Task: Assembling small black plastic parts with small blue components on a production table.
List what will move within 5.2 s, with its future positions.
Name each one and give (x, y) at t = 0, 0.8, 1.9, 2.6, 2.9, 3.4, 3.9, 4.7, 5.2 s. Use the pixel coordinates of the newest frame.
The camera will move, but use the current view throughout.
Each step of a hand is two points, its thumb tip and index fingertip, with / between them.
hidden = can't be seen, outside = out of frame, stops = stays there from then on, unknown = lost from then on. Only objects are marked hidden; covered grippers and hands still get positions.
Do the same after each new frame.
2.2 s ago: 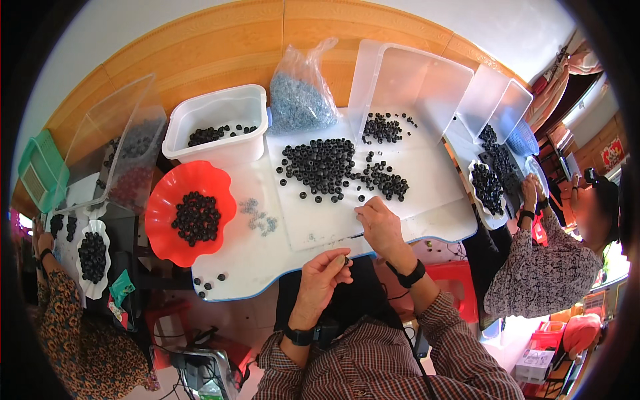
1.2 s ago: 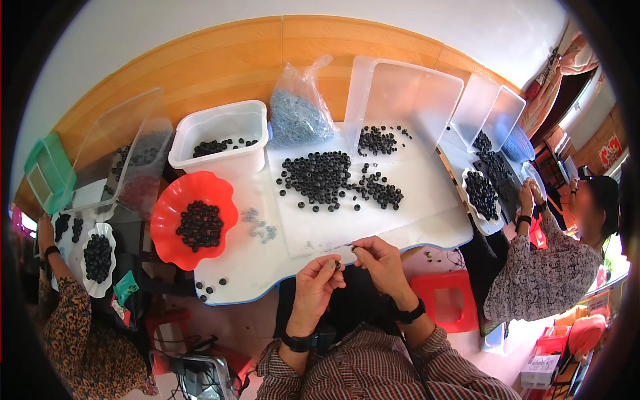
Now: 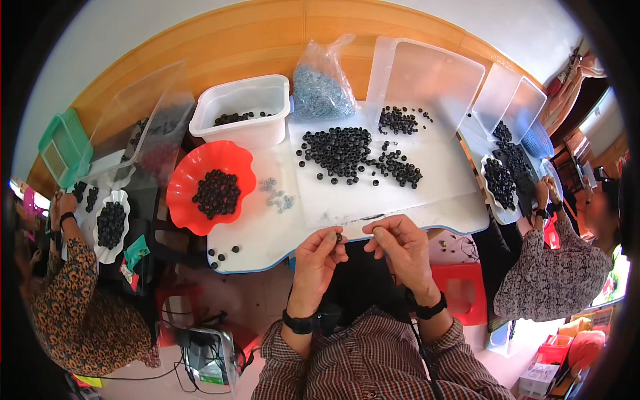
round black plastic shell: (338, 237) (350, 240) (351, 241) (349, 248) (346, 248) (341, 248) (336, 242) (343, 243) (346, 244)
left hand: (330, 235)/(339, 229) (341, 237)/(351, 231) (344, 239)/(352, 231) (344, 245)/(349, 236) (348, 248)/(354, 241) (332, 248)/(344, 237) (327, 242)/(338, 232) (341, 243)/(351, 234) (341, 246)/(349, 232)
right hand: (381, 229)/(377, 225) (369, 244)/(364, 236) (361, 243)/(361, 237) (357, 250)/(357, 242) (355, 255)/(355, 248) (360, 253)/(361, 245) (357, 250)/(357, 242) (354, 247)/(351, 239) (355, 252)/(358, 236)

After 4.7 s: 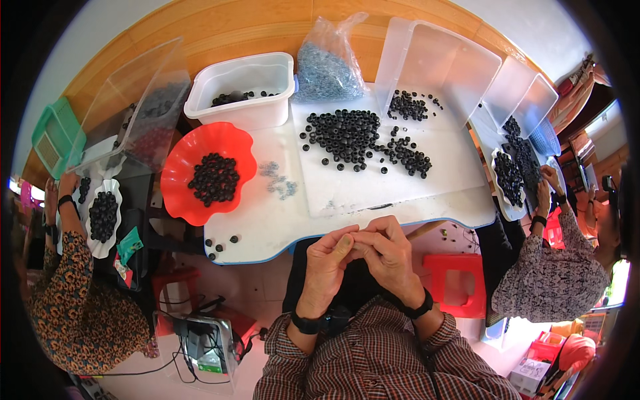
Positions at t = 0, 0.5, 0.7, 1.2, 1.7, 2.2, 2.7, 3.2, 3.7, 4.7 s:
round black plastic shell: (384, 170) (384, 170) (384, 170) (384, 170) (384, 170) (384, 170) (384, 170) (384, 170) (386, 185) (390, 224)
left hand: (346, 237)/(356, 226) (346, 240)/(354, 225) (341, 241)/(351, 227) (338, 238)/(348, 227) (278, 216)/(286, 209) (211, 199)/(220, 193) (326, 200)/(326, 194) (378, 179)/(382, 170) (380, 184)/(383, 175) (378, 221)/(385, 211)
right hand: (359, 242)/(357, 233) (361, 247)/(365, 231) (352, 252)/(359, 225) (336, 258)/(344, 228) (353, 234)/(350, 226) (340, 210)/(339, 204) (333, 210)/(336, 205) (394, 208)/(394, 203) (400, 212)/(399, 204) (399, 225)/(403, 209)

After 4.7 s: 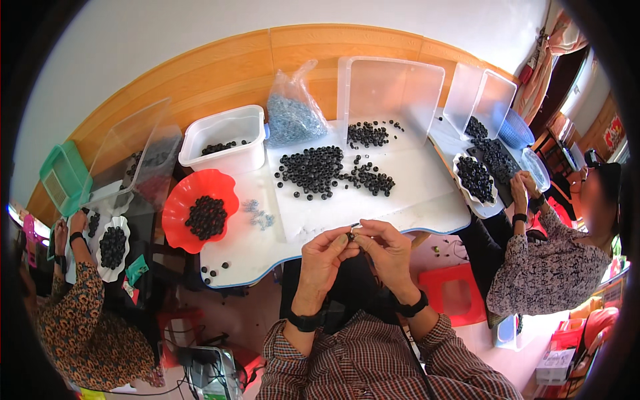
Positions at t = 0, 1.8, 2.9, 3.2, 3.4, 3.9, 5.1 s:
round black plastic shell: (350, 236) (339, 259) (321, 242) (317, 236) (318, 234) (320, 235) (285, 241)
small black plastic insert: hidden hidden (340, 225) (331, 232) (329, 235) hidden hidden
left hand: (342, 237)/(348, 228) (333, 257)/(340, 250) (316, 244)/(324, 236) (313, 238)/(321, 229) (313, 237)/(321, 229) (317, 239)/(321, 230) (281, 242)/(287, 235)
right hand: (361, 237)/(362, 223) (349, 205)/(349, 204) (342, 228)/(340, 221) (334, 236)/(331, 229) (332, 238)/(330, 232) (330, 240)/(328, 232) (320, 251)/(318, 244)

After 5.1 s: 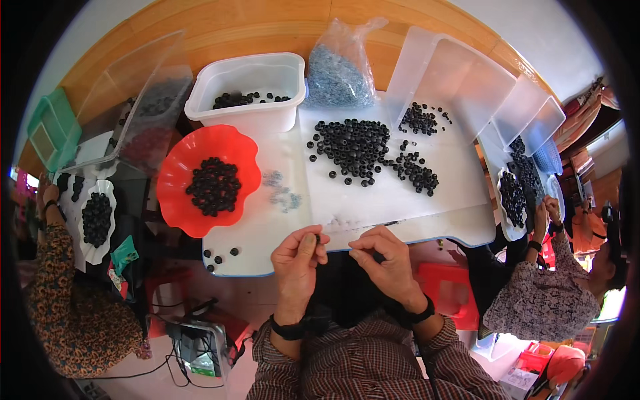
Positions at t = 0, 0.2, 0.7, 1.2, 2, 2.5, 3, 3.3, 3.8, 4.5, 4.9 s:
small blue springs: hidden hidden hidden (296, 208) (305, 216) (313, 222) (373, 240) (382, 248) (395, 258) (382, 261) (375, 263)
left hand: (310, 236)/(318, 227) (261, 222)/(262, 212) (218, 203)/(209, 196) (290, 222)/(283, 213) (299, 222)/(300, 215) (308, 225)/(309, 220) (367, 243)/(370, 237) (394, 257)/(398, 250) (393, 260)/(393, 255) (380, 261)/(380, 258) (373, 264)/(373, 261)
right hand: (355, 252)/(355, 244) (347, 251)/(346, 245) (327, 233)/(323, 228) (306, 205)/(305, 200) (312, 218)/(312, 216) (320, 218)/(317, 231) (380, 238)/(376, 247) (407, 254)/(401, 262) (418, 259)/(409, 265) (388, 297)/(389, 298) (374, 293)/(382, 285)

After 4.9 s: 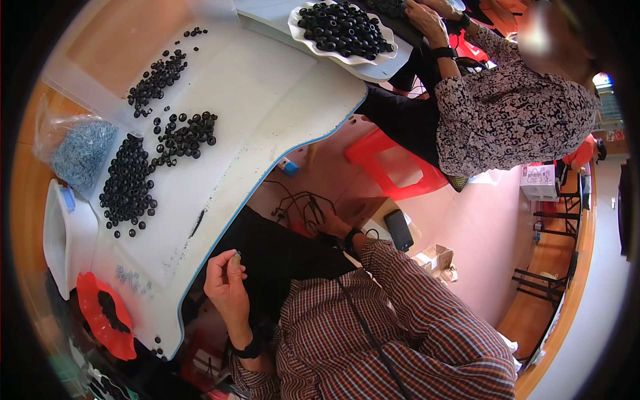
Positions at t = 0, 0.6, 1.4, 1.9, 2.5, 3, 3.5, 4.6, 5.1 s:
black box with cables: (327, 236) (327, 234) (387, 261) (396, 270) (399, 267) stops
right hand: (314, 224)/(318, 209) (322, 227)/(325, 223) (373, 242)/(380, 245) (382, 262)/(388, 259) (389, 256)/(391, 251) (411, 248)/(413, 247) (399, 222)/(397, 215) (366, 181)/(363, 169) (409, 193)/(404, 184)

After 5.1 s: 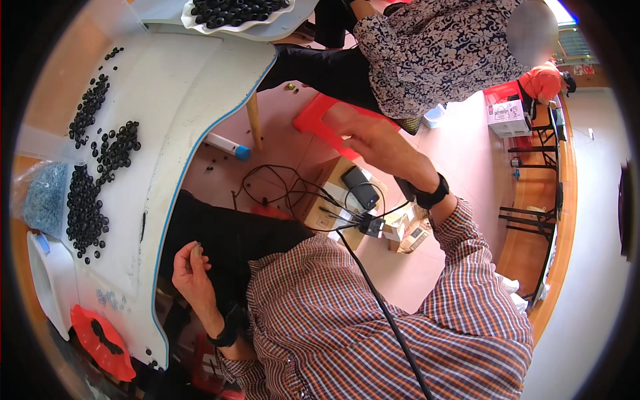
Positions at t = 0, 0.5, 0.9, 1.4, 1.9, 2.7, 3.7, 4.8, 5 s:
small blue springs: (198, 246) (200, 244) (196, 247) (191, 252) (194, 251) (179, 263) hidden (147, 242) hidden
right hand: (348, 143)/(341, 135) (383, 166)/(379, 153) (407, 146)/(399, 128) (430, 38)/(409, 11) (238, 145)/(216, 125) unknown

